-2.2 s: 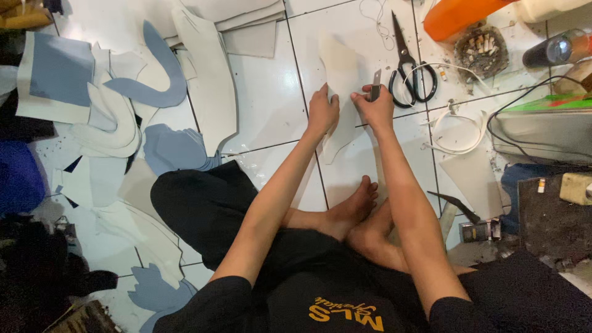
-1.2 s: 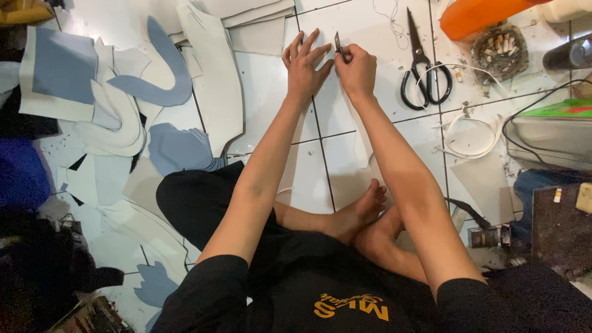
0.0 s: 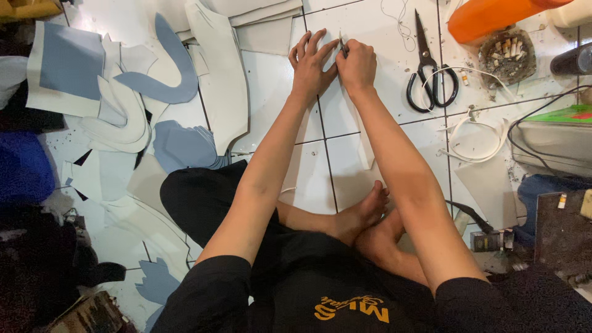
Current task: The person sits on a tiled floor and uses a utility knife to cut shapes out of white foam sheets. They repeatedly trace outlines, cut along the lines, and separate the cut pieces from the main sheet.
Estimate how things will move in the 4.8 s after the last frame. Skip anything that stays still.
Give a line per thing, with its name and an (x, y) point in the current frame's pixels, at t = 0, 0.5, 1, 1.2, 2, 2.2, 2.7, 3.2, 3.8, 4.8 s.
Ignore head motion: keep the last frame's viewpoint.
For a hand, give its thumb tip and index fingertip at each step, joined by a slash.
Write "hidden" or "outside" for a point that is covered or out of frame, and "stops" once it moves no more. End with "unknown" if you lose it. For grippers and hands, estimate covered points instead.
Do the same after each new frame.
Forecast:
utility knife: (343, 47) (343, 48) (344, 56) (346, 61) (349, 75) (347, 79) (374, 50) (354, 43) (351, 42) (355, 53)
curved white foam piece: (350, 102) (350, 102) (350, 104) (350, 105) (357, 110) (361, 103) (357, 88) stops
left hand: (338, 62)/(338, 44) (339, 63)/(339, 46) (340, 63)/(338, 45) (336, 66)/(338, 45) (326, 61)/(338, 46) (325, 71)/(314, 48) (350, 97)/(344, 62) (352, 90)/(350, 60) (345, 96)/(348, 66) (348, 96)/(347, 68)
right hand: (345, 54)/(345, 55) (346, 56)/(347, 57) (346, 65)/(348, 67) (346, 67)/(349, 70) (348, 82)/(351, 83) (341, 58)/(345, 64) (372, 56)/(376, 55) (352, 47)/(353, 46) (352, 45)/(355, 49) (356, 58)/(358, 62)

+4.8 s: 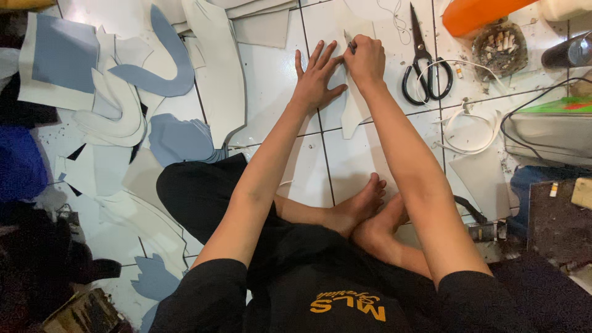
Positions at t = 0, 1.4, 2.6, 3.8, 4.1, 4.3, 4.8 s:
utility knife: (352, 44) (352, 69) (353, 87) (350, 91) (348, 98) (347, 101) (351, 103)
curved white foam piece: (353, 79) (356, 58) stops
right hand: (353, 50)/(355, 53) (354, 75)/(355, 78) (353, 91)/(355, 95) (349, 95)/(351, 101) (349, 102)/(350, 109) (346, 105)/(349, 113) (353, 109)/(355, 110)

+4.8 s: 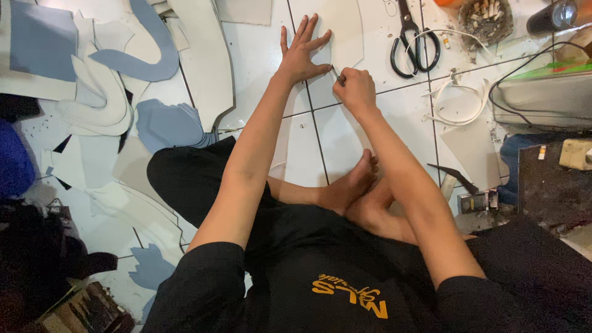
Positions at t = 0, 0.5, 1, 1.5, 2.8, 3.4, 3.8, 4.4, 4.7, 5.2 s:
utility knife: (339, 79) (342, 87) (344, 94) (346, 100) (359, 58) (337, 69) (320, 103) (315, 114) (365, 78) (356, 93)
curved white foam piece: (342, 32) (343, 33) (341, 26) (340, 20) (305, 58) (302, 121) (298, 131) (302, 146) (297, 125) (293, 123)
left hand: (329, 70)/(332, 33) (326, 70)/(332, 31) (326, 70)/(332, 31) (326, 70)/(332, 31) (272, 76)/(263, 69) (274, 81)/(283, 78) (292, 108)/(295, 106) (300, 126)/(299, 126) (268, 119)/(268, 116) (262, 121)/(261, 111)
right hand: (342, 85)/(344, 86) (343, 94)/(347, 96) (346, 100)/(349, 101) (346, 105)/(350, 106) (356, 68)/(357, 66) (305, 80)/(313, 70) (300, 105)/(306, 104) (305, 116)/(310, 109) (349, 83)/(349, 81) (315, 94)/(327, 92)

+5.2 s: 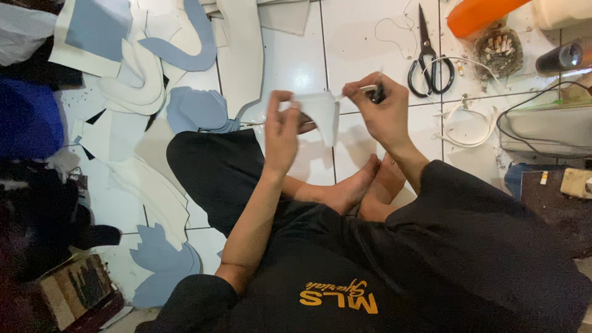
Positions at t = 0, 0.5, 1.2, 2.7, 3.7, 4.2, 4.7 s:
utility knife: (379, 91) (489, 85) (385, 115) (389, 101) (427, 16) (390, 52) (376, 42)
curved white foam piece: (319, 113) (229, 115) (331, 93) (153, 191) stops
curved white foam piece: (241, 51) (241, 51) (241, 51) (241, 51) (300, 37) (369, 85) (369, 80)
thin white foam strip: (356, 91) (409, 84) hidden hidden (458, 34) stops
left hand: (293, 106)/(293, 98) (141, 109)/(143, 108) (281, 113)/(291, 98) (234, 66)/(199, 57) (301, 57)/(289, 46) (348, 92)/(350, 96) (351, 53)/(351, 34)
right hand: (343, 87)/(353, 88) (479, 68)/(479, 76) (392, 82)/(363, 101) (387, 88)/(387, 88) outside/(428, 2) (385, 51)/(386, 54) (373, 38)/(371, 40)

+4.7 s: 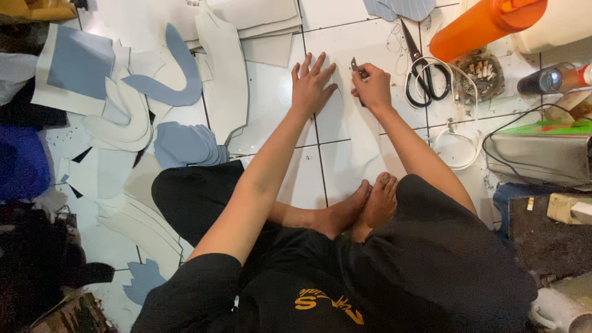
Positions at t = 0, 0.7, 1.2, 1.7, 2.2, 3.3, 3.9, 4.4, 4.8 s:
utility knife: (358, 77) (338, 63) (336, 64) (335, 66) (336, 69) (340, 84) (406, 98) (359, 91) (343, 86)
curved white foam piece: (354, 111) (352, 115) (351, 114) (350, 116) (352, 119) (353, 126) (363, 115) (363, 118) (354, 126)
left hand: (335, 85)/(334, 67) (333, 80)/(330, 66) (334, 79)/(333, 63) (333, 81)/(331, 63) (332, 80)/(331, 63) (320, 77)/(330, 64) (323, 83)/(331, 68) (330, 85)/(331, 69) (331, 84)/(330, 69)
right hand: (355, 73)/(353, 75) (336, 67)/(336, 68) (337, 68)/(338, 69) (337, 68)/(339, 70) (338, 75)/(340, 75) (342, 89)/(344, 91) (408, 105)/(410, 105) (358, 95)/(359, 95) (341, 88)/(342, 91)

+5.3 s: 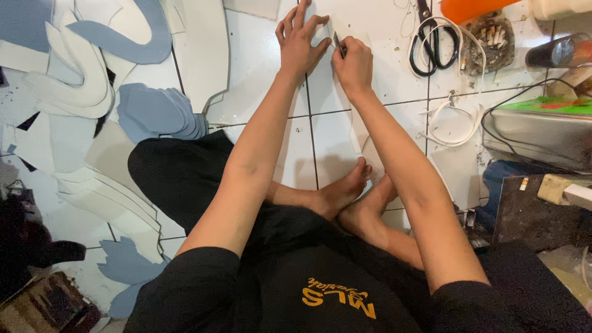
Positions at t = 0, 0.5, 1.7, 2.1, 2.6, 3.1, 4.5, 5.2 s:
utility knife: (340, 47) (337, 45) (349, 28) (347, 25) (345, 25) (345, 25) (345, 30) (348, 53)
curved white foam piece: (350, 95) (344, 96) (345, 66) (345, 73) (346, 74) (348, 76) (350, 50) (354, 38)
left hand: (327, 42)/(326, 24) (324, 43)/(326, 24) (336, 29)/(335, 6) (334, 58)/(336, 31) (336, 66)/(340, 37) (335, 67)/(338, 41) (340, 50)/(337, 25) (338, 52)/(337, 26)
right hand: (338, 48)/(341, 52) (338, 48)/(340, 51) (345, 29)/(345, 30) (342, 26)/(343, 25) (343, 25)/(346, 29) (345, 26)/(349, 31) (345, 34)/(346, 37) (346, 55)/(349, 60)

